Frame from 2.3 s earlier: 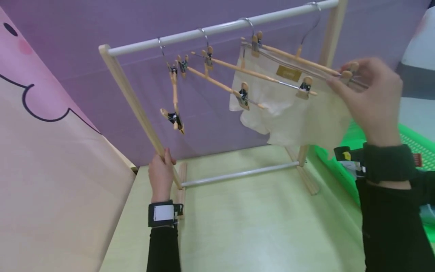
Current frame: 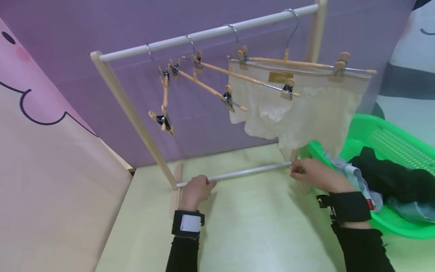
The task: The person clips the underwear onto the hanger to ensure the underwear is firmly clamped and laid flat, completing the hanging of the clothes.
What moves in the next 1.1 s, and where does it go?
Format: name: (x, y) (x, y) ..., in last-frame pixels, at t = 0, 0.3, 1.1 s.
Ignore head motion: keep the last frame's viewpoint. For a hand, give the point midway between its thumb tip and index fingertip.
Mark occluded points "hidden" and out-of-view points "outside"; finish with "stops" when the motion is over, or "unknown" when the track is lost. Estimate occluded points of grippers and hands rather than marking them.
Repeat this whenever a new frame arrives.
gray boxer shorts: (356, 178) (356, 178) (346, 168)
left hand: (215, 187) (254, 185) (341, 183)
right hand: (291, 177) (296, 177) (339, 161)

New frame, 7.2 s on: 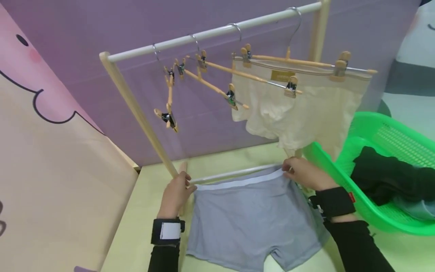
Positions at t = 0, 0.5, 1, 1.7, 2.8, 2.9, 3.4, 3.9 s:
gray boxer shorts: (250, 219) (247, 221) (248, 229) (247, 229) (245, 227) (245, 226) (249, 227) (249, 227)
left hand: (198, 188) (207, 246) (205, 258) (206, 242) (166, 149) stops
right hand: (282, 176) (287, 214) (279, 210) (253, 205) unknown

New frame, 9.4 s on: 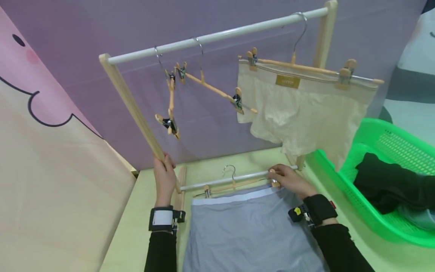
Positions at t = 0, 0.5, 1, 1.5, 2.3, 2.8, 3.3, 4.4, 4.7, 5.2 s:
gray boxer shorts: (248, 232) (248, 232) (248, 232) (248, 232) (248, 232) (262, 229) (260, 229) (255, 228) stops
wooden clip hanger: (239, 185) (240, 185) (239, 185) (248, 180) (231, 188) (232, 186) (231, 186) (232, 184) (232, 182) (234, 182)
left hand: (168, 153) (169, 159) (189, 187) (251, 170) (278, 176) (278, 171) (277, 170) (274, 165) (273, 161) (275, 161)
right hand: (268, 172) (272, 174) (272, 179) (271, 175) (272, 177) (284, 184) (283, 185) (278, 183) (277, 180) (276, 175)

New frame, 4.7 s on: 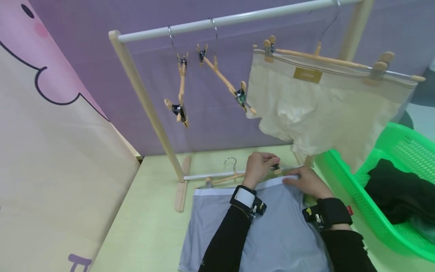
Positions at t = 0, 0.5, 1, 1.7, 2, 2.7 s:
wooden clip hanger: (237, 177) (239, 177) (239, 178) (237, 180) (247, 177) (244, 179)
left hand: (281, 159) (283, 159) (283, 160) (280, 160) (260, 156) (212, 190)
right hand: (284, 179) (283, 174) (285, 172) stops

